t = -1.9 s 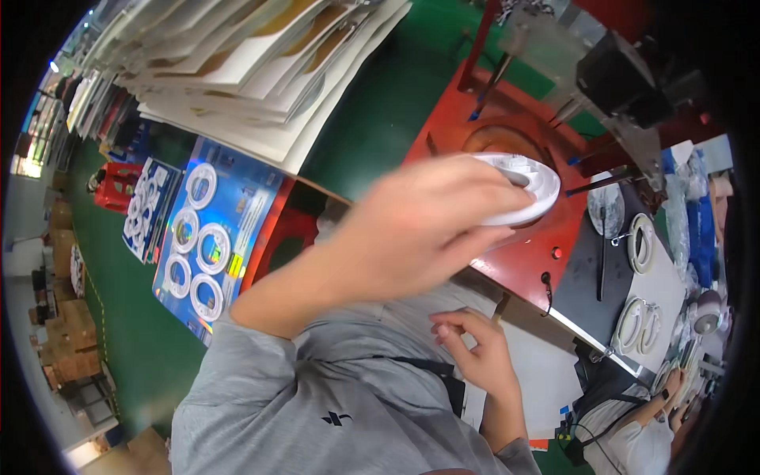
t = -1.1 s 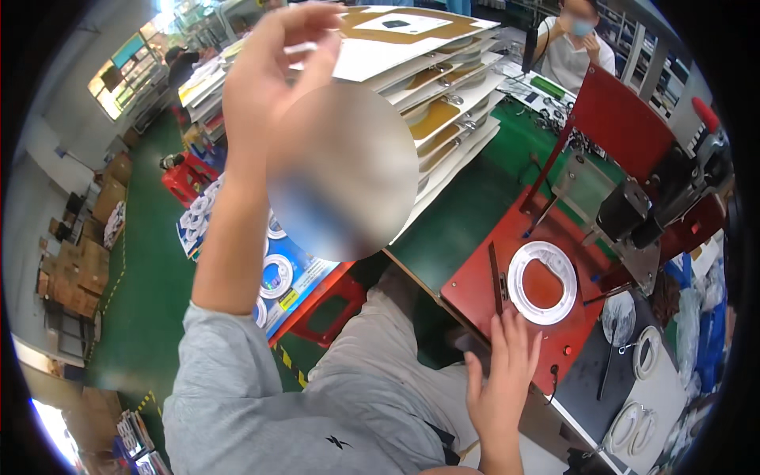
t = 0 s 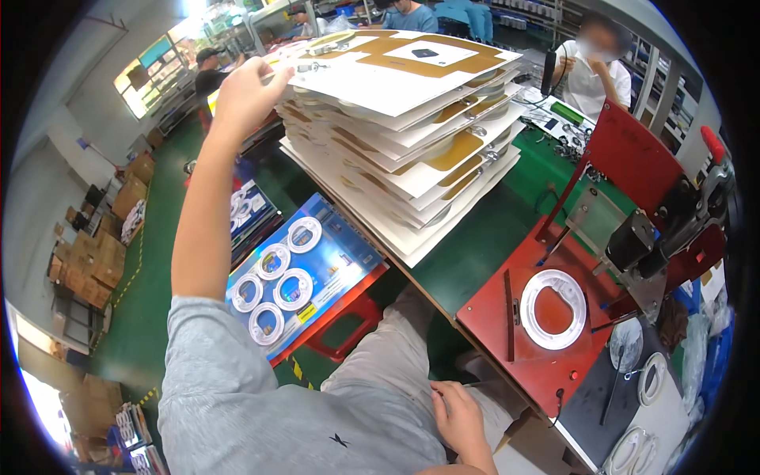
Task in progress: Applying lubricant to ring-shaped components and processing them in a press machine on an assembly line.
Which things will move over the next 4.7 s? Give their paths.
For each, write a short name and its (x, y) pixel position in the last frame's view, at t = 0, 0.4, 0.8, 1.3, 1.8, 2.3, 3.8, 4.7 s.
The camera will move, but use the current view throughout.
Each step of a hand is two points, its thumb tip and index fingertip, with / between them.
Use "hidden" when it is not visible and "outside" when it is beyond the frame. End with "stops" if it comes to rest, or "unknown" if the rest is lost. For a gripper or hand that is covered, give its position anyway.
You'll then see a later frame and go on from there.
beige toothed gear ring: hidden (359, 302) (435, 368) (513, 400) (524, 371) (524, 382) (514, 376) (530, 410)
black grease brush: (613, 387) (613, 387) (613, 387) (613, 387) (613, 387) (613, 387) (633, 365) (598, 410)
left hand: (291, 71)/(266, 80) (360, 281)/(340, 296) (430, 326)/(433, 351) (469, 378)/(484, 376) (479, 341)/(493, 352) (490, 349)/(500, 360) (478, 363)/(496, 349) (504, 368)/(528, 351)
right hand: (436, 395)/(436, 387) (392, 394)/(391, 382) (431, 395)/(430, 397) (566, 404)/(531, 425) (563, 406)/(541, 376) (576, 388)/(546, 371) (631, 383)/(635, 382) (595, 439)/(602, 421)

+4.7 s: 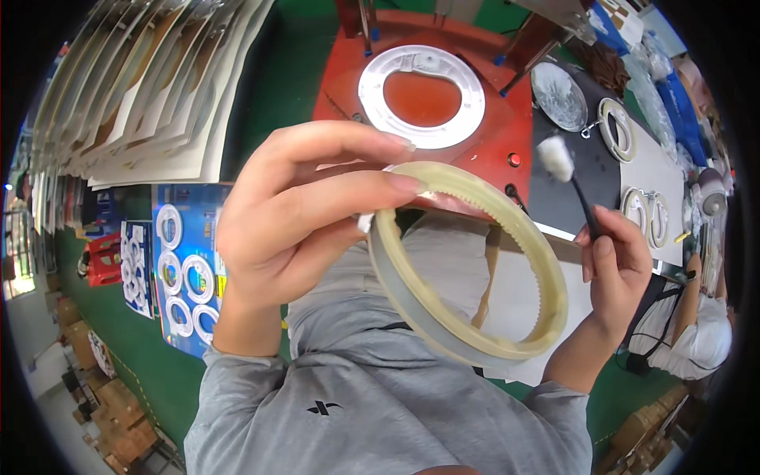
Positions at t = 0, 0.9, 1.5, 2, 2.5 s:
beige toothed gear ring: (467, 264) (454, 300) (396, 251) (419, 166) (440, 83)
black grease brush: (581, 199) (540, 309) (563, 233) (575, 142) (575, 142)
left hand: (382, 220)/(390, 178) (398, 281)/(410, 256) (322, 239)/(336, 209) (353, 167)/(352, 136) (400, 83)/(375, 88)
right hand: (599, 235)/(593, 207) (602, 346)/(594, 311) (598, 171)/(600, 158) (576, 172)/(583, 160) (412, 129)/(427, 106)

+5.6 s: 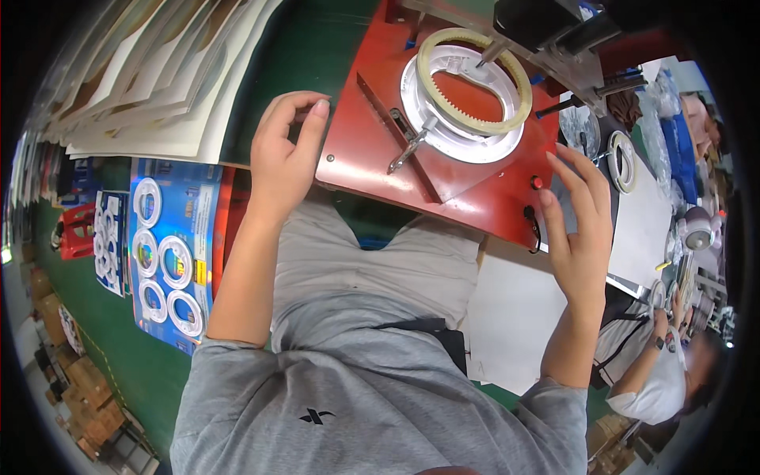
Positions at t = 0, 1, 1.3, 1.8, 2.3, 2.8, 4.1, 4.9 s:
beige toothed gear ring: (474, 81) (475, 88) (474, 85) (472, 84) (475, 92) (472, 101) (453, 104) (463, 98)
left hand: (322, 108)/(321, 101) (427, 134)/(431, 124) (415, 129)/(418, 118) (401, 150)/(421, 130) (399, 142)/(419, 119) (395, 125)/(403, 105) (424, 77)/(432, 64) (430, 73)/(407, 42)
right hand: (543, 194)/(550, 160) (491, 140)/(486, 122) (481, 136)/(479, 116) (484, 136)/(482, 117) (477, 147)/(478, 129) (464, 150)/(466, 132) (471, 101)/(498, 65) unknown

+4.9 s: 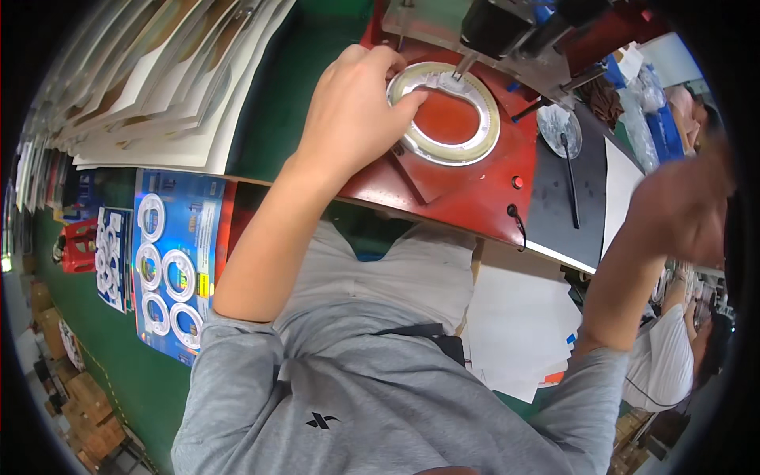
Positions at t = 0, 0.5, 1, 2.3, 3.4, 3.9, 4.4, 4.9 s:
white plastic ring housing: (444, 114) (414, 106) (391, 149) (584, 207) (630, 240) (636, 233) stops
beige toothed gear ring: (444, 112) (413, 105) (394, 147) (584, 207) (630, 240) (636, 233) stops
white plastic ring housing: (178, 275) (178, 275) (178, 275) (178, 275) (255, 246) (439, 111) stops
left hand: (416, 91)/(395, 63) (403, 90)/(380, 93) (325, 187)/(351, 170) (480, 293)/(485, 261) (221, 233)/(231, 215) (475, 177)/(491, 142) unknown

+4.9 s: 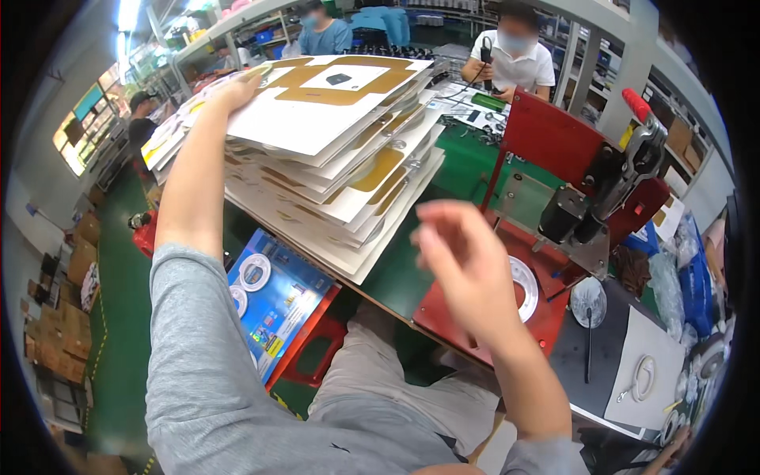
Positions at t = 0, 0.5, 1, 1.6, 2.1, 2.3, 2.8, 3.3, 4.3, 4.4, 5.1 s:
black grease brush: (589, 348) (589, 348) (589, 348) (589, 348) (589, 348) (589, 348) (589, 348) (589, 348) (602, 323) (600, 324) (563, 374)
beige toothed gear ring: (254, 74) (283, 78) (266, 97) (409, 382) (466, 416) (483, 409) (496, 400) (515, 392) (483, 368) (482, 367) (501, 391)
white and brown printed cardboard sheet: (323, 93) (326, 90) (365, 111) (579, 429) (523, 438) stops
left hand: (264, 72)/(254, 75) (262, 82)/(255, 74) (243, 103)/(246, 79) (424, 337)/(446, 326) (458, 388)/(474, 378) (464, 390)/(480, 380) (447, 398)/(465, 376) (456, 396)/(472, 376) (443, 360)/(457, 342) (443, 360)/(457, 342) (461, 352)/(484, 334)
right hand: (426, 236)/(426, 221) (376, 85)/(381, 94) (425, 142)/(413, 126) outside outside (538, 467)/(532, 474) (509, 403)/(526, 375) (531, 392)/(565, 356) (603, 336)/(606, 336) (602, 337)/(605, 336) (568, 396)/(572, 378)

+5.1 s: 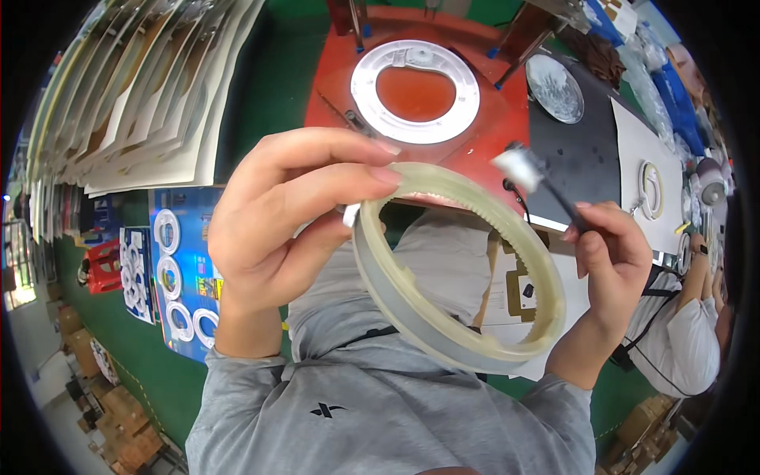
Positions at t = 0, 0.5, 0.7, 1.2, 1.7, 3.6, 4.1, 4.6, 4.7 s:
black grease brush: (563, 202) (475, 202) (521, 250) (615, 175) (578, 145) (559, 159) stops
beige toothed gear ring: (458, 267) (417, 283) (423, 287) (439, 271) (404, 211) (413, 89) (423, 69) (383, 73) (383, 73)
left hand: (358, 217)/(377, 173) (320, 221)/(324, 187) (325, 236)/(345, 211) (372, 268)/(405, 243) (317, 204)/(329, 164) (425, 125)/(416, 88) (444, 109)/(416, 78) (303, 106)/(299, 82) (302, 113)/(292, 96)
right hand: (580, 236)/(578, 205) (541, 237)/(534, 211) (579, 294)/(576, 260) (643, 204)/(624, 186) (587, 161)/(592, 151) unknown

